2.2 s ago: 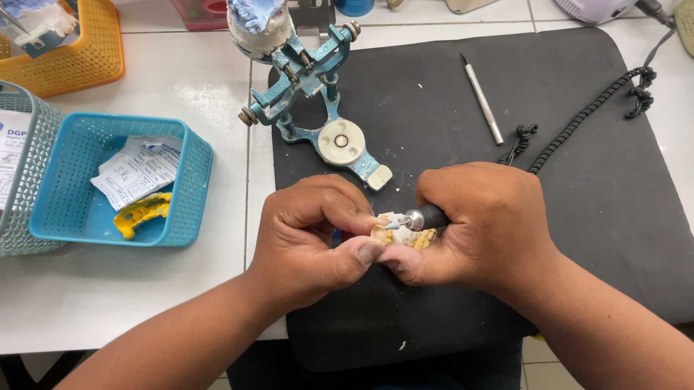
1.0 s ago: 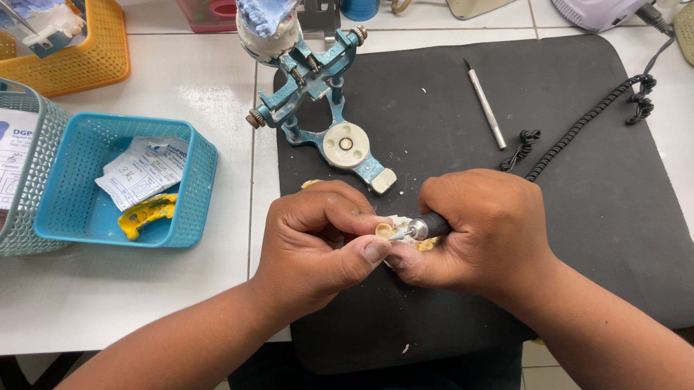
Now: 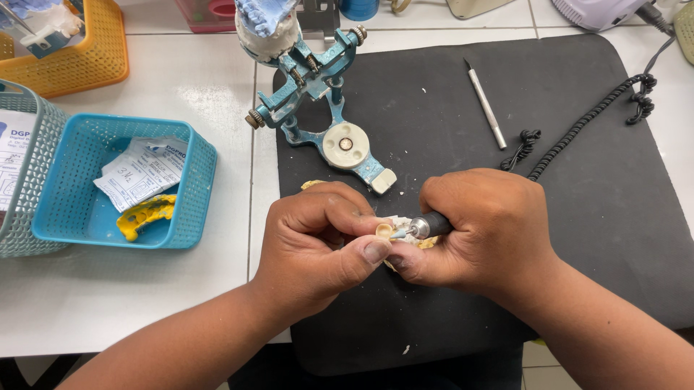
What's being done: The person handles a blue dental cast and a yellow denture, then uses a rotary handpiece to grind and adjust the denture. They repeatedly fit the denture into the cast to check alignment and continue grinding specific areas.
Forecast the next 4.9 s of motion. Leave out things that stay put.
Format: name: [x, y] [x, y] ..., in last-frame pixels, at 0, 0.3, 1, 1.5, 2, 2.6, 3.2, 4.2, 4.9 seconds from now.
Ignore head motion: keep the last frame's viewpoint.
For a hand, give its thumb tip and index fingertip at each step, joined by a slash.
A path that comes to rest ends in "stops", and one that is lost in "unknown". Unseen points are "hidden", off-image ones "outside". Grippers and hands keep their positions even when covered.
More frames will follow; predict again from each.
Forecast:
black rotary handpiece: [434, 224] [434, 226] [430, 226] [440, 214] [469, 229] [472, 222] [477, 242] [437, 212] [434, 212]
small ivory tooth crown: [384, 231] [385, 231] [382, 232] [384, 226] [400, 222] [399, 218] [392, 222] [396, 234] [391, 228]
left hand: [381, 246]/[373, 243] [381, 246]/[375, 243] [380, 248]/[374, 242] [380, 239]/[378, 234] [390, 227]/[387, 239] [389, 238]/[382, 225] [386, 231]/[388, 225] [379, 232]/[392, 236] [376, 223]/[390, 233]
right hand: [377, 254]/[445, 225] [377, 255]/[445, 224] [374, 249]/[443, 225] [387, 239]/[448, 220] [409, 238]/[405, 212] [411, 232]/[409, 214] [396, 245]/[403, 216] [373, 248]/[444, 211] [374, 245]/[441, 210]

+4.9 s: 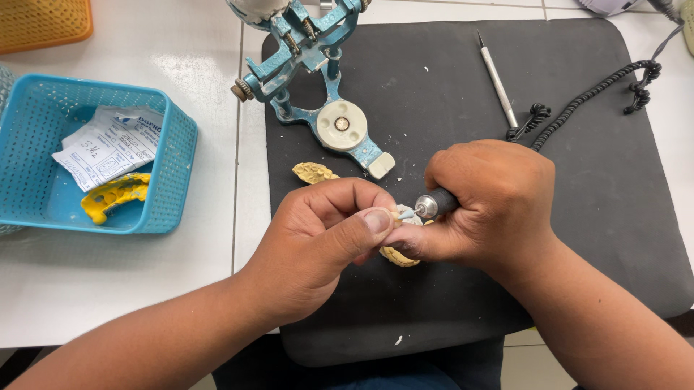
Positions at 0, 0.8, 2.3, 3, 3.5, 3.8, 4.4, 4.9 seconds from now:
small ivory tooth crown: [395, 219] [393, 214] [398, 233] [395, 226] [392, 220] [395, 210] [390, 207] [389, 207]
left hand: [379, 214]/[393, 224] [379, 212]/[390, 223] [383, 219]/[389, 238] [381, 216]/[391, 230] [379, 213]/[389, 224] [377, 207]/[388, 216] [370, 205]/[385, 214] [371, 206]/[382, 212]
right hand: [375, 236]/[447, 201] [373, 234]/[446, 199] [374, 245]/[453, 204] [369, 236]/[455, 201] [371, 229]/[453, 202] [377, 207]/[454, 196] stops

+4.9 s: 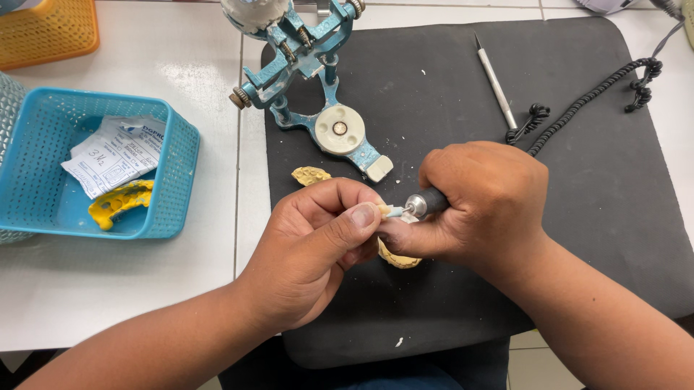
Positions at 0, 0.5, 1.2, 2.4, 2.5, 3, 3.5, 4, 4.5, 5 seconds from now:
black rotary handpiece: [430, 202] [433, 203] [432, 207] [452, 222] [451, 224] [448, 228] [447, 220] [444, 218] [438, 218] [436, 206]
small ivory tooth crown: [383, 210] [388, 223] [387, 227] [403, 251] [402, 253] [402, 250] [399, 242] [397, 238] [392, 228] [386, 217]
left hand: [365, 210]/[377, 215] [370, 216]/[384, 226] [370, 218]/[382, 231] [385, 247]/[398, 248] [386, 249]/[399, 249] [385, 245]/[399, 249] [387, 240]/[396, 245] [384, 235]/[391, 245] [379, 221]/[392, 231] [371, 214]/[384, 222]
right hand: [374, 211]/[441, 198] [374, 216]/[441, 197] [372, 221]/[443, 204] [388, 238]/[463, 210] [387, 242]/[463, 213] [382, 240]/[457, 216] [384, 231]/[457, 210] [379, 236]/[458, 212] [376, 224]/[455, 211] [385, 209]/[447, 200]

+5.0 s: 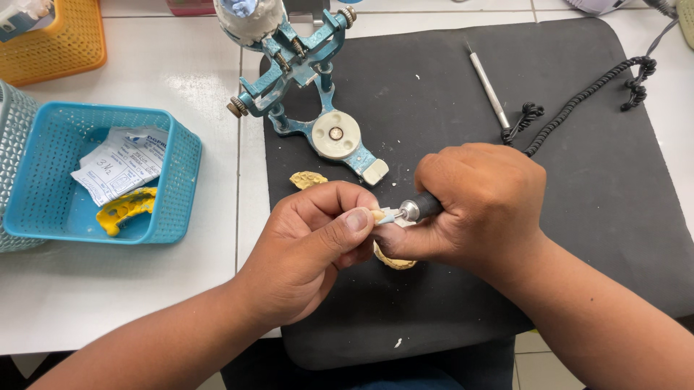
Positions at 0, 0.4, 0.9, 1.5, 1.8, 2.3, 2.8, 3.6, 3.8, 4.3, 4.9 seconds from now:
black rotary handpiece: [425, 206] [422, 207] [426, 202] [496, 133] [488, 165] [541, 199] stops
small ivory tooth crown: [376, 217] [376, 215] [378, 219] [375, 213] [381, 201] [388, 185] [395, 171] [436, 162] [428, 164] [439, 127] [387, 156]
yellow partial dental cast: [309, 180] [309, 180] [309, 180] [309, 180] [309, 180] hidden hidden [330, 189] [339, 175] [375, 136] [377, 176]
left hand: [361, 214]/[375, 222] [357, 213]/[370, 221] [361, 212]/[373, 220] [364, 212]/[349, 216] [422, 166]/[432, 130] [388, 179]/[387, 172] [396, 194]/[394, 175] [322, 224]/[328, 195] [336, 221]/[336, 191] [381, 182]/[374, 143] [385, 194]/[373, 151]
right hand: [377, 210]/[437, 200] [379, 212]/[433, 202] [379, 212]/[435, 195] [481, 138]/[499, 127] [469, 165]/[491, 140] [410, 169]/[389, 160] [406, 179]/[398, 173] [451, 165]/[449, 150] [437, 168]/[422, 151] [446, 140]/[436, 110] [396, 189]/[393, 161]

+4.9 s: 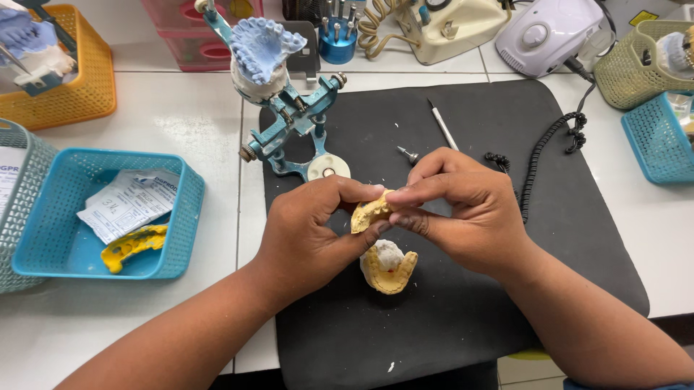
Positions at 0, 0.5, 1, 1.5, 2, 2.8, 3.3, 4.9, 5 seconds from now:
small ivory tooth crown: [388, 196] [401, 217] hidden hidden hidden hidden hidden hidden hidden
yellow partial dental cast: [371, 212] [375, 227] [400, 244] [402, 262] [384, 232] [380, 260] [379, 254] hidden hidden
left hand: [388, 227]/[378, 192] [401, 240]/[393, 208] [412, 262]/[409, 230] [421, 274]/[425, 257] [402, 250]/[387, 224] [393, 259]/[384, 220] [391, 259]/[381, 215] unknown
right hand: [396, 223]/[393, 200] [415, 233]/[408, 206] [423, 255]/[423, 212] [427, 262]/[430, 229] [420, 252]/[417, 212] [410, 259]/[413, 232] [414, 269]/[409, 231] unknown

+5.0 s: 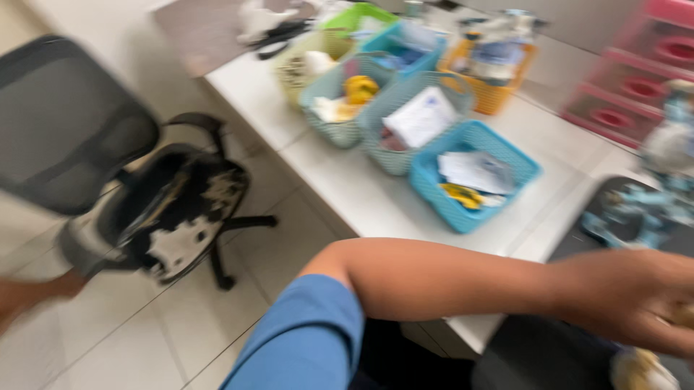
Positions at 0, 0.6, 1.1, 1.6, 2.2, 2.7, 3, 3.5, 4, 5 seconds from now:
left hand: outside outside outside outside/[677, 378] outside outside outside outside outside outside
right hand: [684, 322]/[691, 303] outside outside outside outside outside outside outside outside outside

